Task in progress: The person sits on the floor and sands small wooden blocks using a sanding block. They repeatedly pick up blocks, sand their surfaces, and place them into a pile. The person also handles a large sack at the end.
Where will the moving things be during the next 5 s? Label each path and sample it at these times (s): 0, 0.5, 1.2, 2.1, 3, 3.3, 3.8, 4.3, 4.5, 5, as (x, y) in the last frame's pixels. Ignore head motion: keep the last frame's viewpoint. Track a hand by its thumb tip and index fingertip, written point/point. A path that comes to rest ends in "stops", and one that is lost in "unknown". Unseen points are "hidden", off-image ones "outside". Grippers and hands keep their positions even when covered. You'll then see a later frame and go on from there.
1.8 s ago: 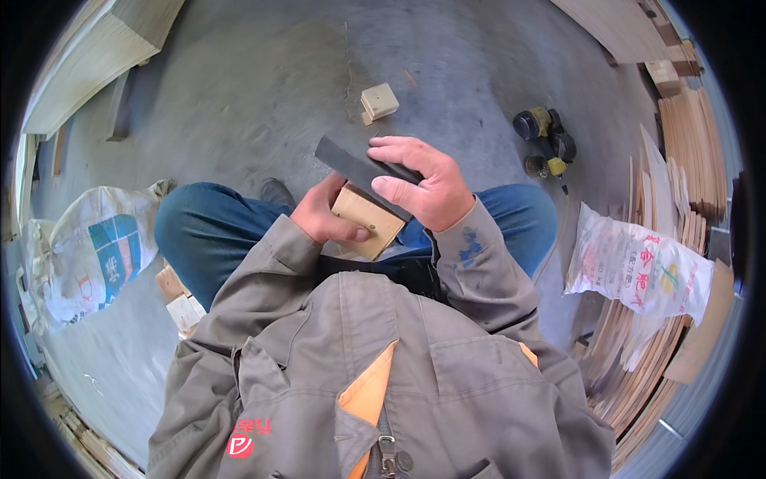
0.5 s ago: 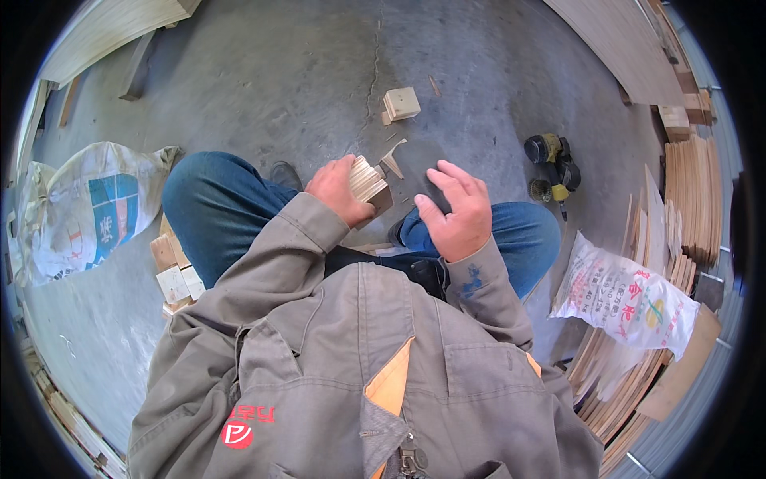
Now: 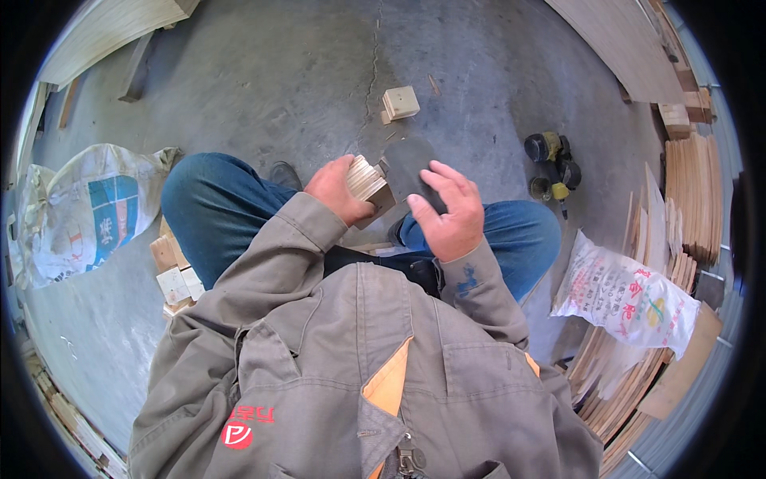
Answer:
dark gray sanding block: (413, 171) (405, 182) (410, 172) (419, 181) (440, 171) (404, 172) (396, 176) (419, 178) (401, 183) (417, 177)
square plywood block with nail holes: (370, 188) (363, 186) (370, 195) (375, 199) (383, 200) (372, 201) (358, 182) (368, 180) (363, 176) (370, 182)
left hand: (370, 205)/(355, 160) (372, 206)/(355, 162) (376, 199)/(371, 172) (375, 196)/(373, 177) (377, 196)/(380, 181) (373, 195)/(373, 177) (377, 199)/(359, 159) (367, 199)/(352, 150) stops
right hand: (418, 201)/(427, 174) (405, 214)/(412, 187) (409, 202)/(419, 173) (421, 216)/(426, 191) (440, 205)/(447, 179) (410, 205)/(413, 180) (401, 213)/(405, 186) (425, 203)/(435, 178) (411, 208)/(416, 185) (422, 204)/(431, 179)

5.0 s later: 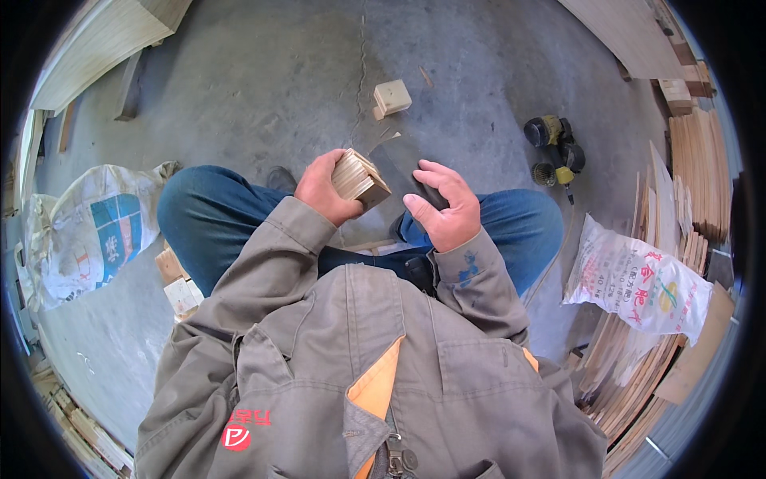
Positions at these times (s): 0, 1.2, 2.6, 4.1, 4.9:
square plywood block with nail holes: (359, 182) (361, 189) (372, 205) hidden (371, 204)
left hand: (358, 203)/(343, 153) (361, 205)/(345, 155) (366, 225)/(363, 172) unknown
right hand: (411, 202)/(419, 175) (418, 210)/(424, 187) (390, 198)/(408, 171) stops

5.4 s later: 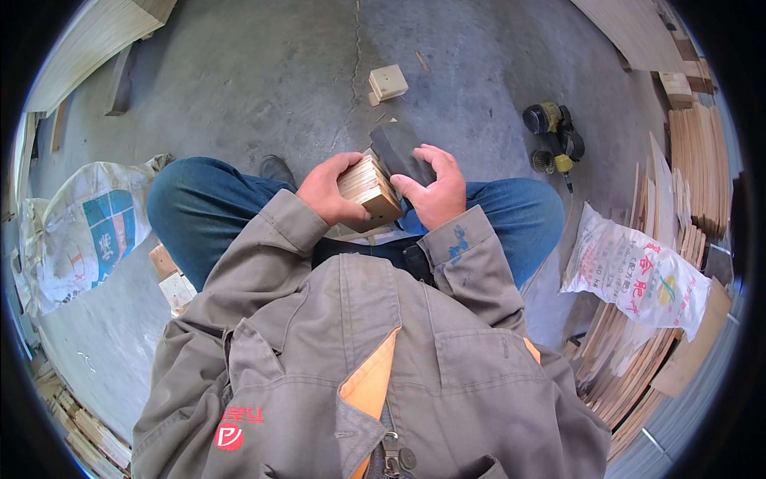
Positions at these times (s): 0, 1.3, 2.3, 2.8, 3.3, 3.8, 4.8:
dark gray sanding block: (401, 157) (406, 169) (411, 166) (407, 164) (412, 160) (418, 168) (416, 169)
square plywood block with nail holes: (369, 190) (355, 175) (356, 168) (326, 139) (237, 92) (130, 252) (184, 343)
left hand: (364, 215)/(363, 160) (354, 193)/(340, 142) (348, 183)/(335, 135) (296, 129)/(312, 130) (202, 117)/(219, 94) (119, 268)/(122, 258) (176, 349)/(184, 346)
right hand: (398, 181)/(416, 152) (409, 197)/(418, 172) (410, 183)/(419, 165) (412, 176)/(424, 160) (418, 171)/(427, 155) stops

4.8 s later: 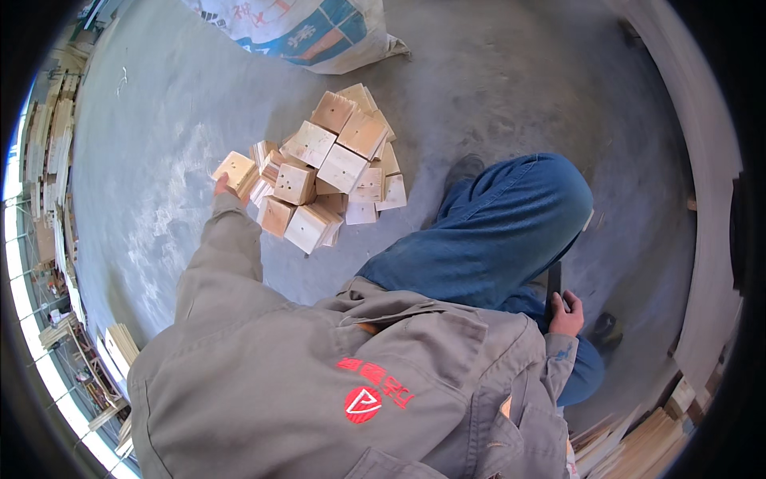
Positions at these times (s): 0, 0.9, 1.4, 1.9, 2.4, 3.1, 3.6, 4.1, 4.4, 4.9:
dark gray sanding block: (554, 287) (540, 283) (553, 282) (598, 318) (602, 323) (601, 326) (604, 323) (596, 316) (587, 298) (588, 289)
square plywood block with nail holes: (236, 175) (248, 168) (255, 163) hidden hidden hidden hidden hidden hidden hidden
square plywood block with pale face: (545, 245) (545, 245) (545, 245) (545, 245) (545, 245) (545, 245) (546, 241) (577, 228) (576, 252) (570, 255)
left hand: (224, 170)/(228, 175) (251, 172)/(254, 171) (221, 142)/(219, 152) (310, 52)/(309, 48) (588, 186)/(595, 142) (528, 264)/(546, 227) (542, 248)/(546, 211) (577, 224)/(565, 215) (568, 259)/(569, 232) (568, 238)/(563, 239)
right hand: (556, 294)/(566, 290) (549, 293)/(561, 289) (551, 288)/(563, 286) (604, 322)/(606, 318) (605, 336)/(603, 325) (608, 344)/(597, 329) (610, 340)/(600, 325) (596, 328)/(596, 317) (592, 308)/(592, 296) (590, 299)/(597, 287)

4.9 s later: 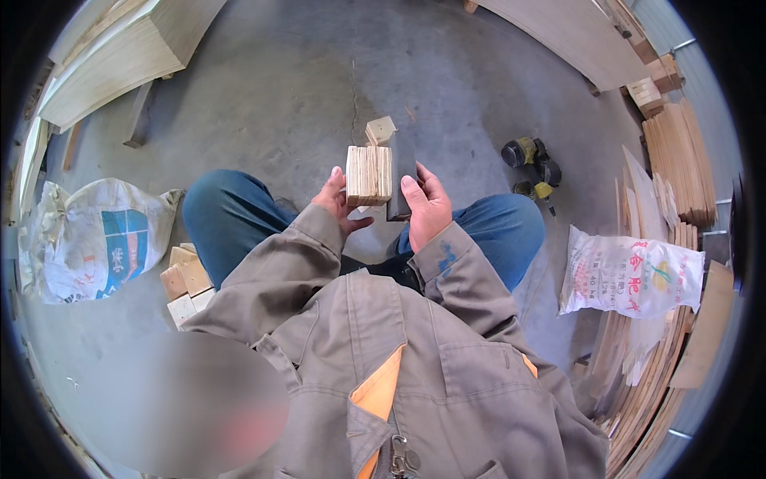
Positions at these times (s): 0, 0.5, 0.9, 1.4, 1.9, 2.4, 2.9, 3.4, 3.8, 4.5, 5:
dark gray sanding block: (401, 175) (403, 173) (380, 177) (386, 139) (373, 139) (380, 143) (378, 152) (374, 163) (367, 176) (389, 161) (384, 172)
square plywood block with pale face: (369, 175) (361, 167) (346, 159) (353, 172) (348, 174) (353, 176) (352, 175) (344, 175) (344, 162) (356, 176) (351, 172)
left hand: (345, 172)/(357, 173) (344, 165)/(356, 158) (331, 159)/(348, 158) (341, 163)/(355, 164) stops
right hand: (408, 178)/(411, 161) (411, 174)/(413, 160) (375, 200)/(392, 164) (380, 163)/(390, 131) (372, 155)/(379, 129) (377, 164)/(382, 135) (376, 172)/(381, 142) (372, 187)/(375, 155) (370, 202)/(370, 169) (385, 183)/(391, 152) (383, 198)/(387, 165)

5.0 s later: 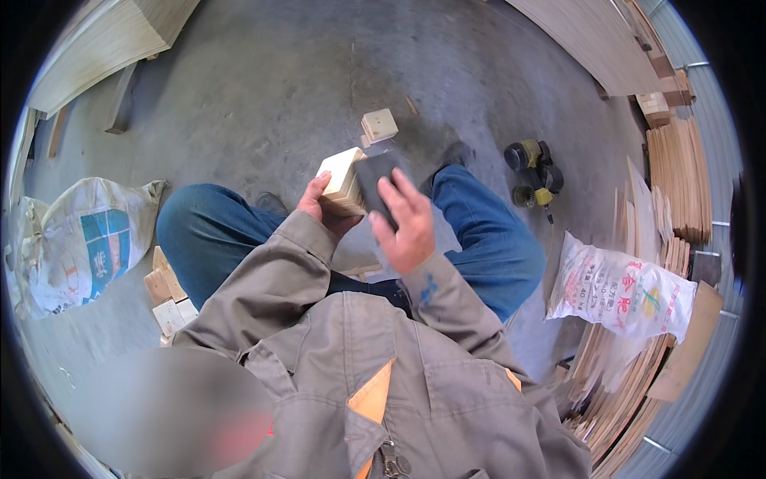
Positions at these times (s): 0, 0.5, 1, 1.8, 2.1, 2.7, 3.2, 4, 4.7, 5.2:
dark gray sanding block: (381, 190) (371, 196) (360, 197) (421, 166) (420, 195) (399, 194) (402, 203) (400, 210) (402, 204) (394, 208)
square plywood block with pale face: (342, 182) (340, 179) (337, 173) (364, 198) (365, 202) (349, 189) (338, 185) (344, 190) (351, 190) (351, 193)
left hand: (326, 173)/(345, 173) (324, 173)/(348, 171) (323, 172)/(351, 171) (342, 185)/(367, 177) (351, 195)/(364, 182) (321, 172)/(343, 171) (317, 169)/(333, 175) (324, 172)/(340, 177) (336, 180)/(346, 181) (345, 187)/(348, 183)
right hand: (377, 219)/(384, 184) (369, 226)/(374, 190) (363, 229)/(366, 192) (415, 180)/(430, 155) (429, 202)/(431, 179) (410, 204)/(409, 180) (404, 227)/(414, 195) (402, 234)/(408, 204) (405, 223)/(413, 196) (399, 218)/(408, 193)

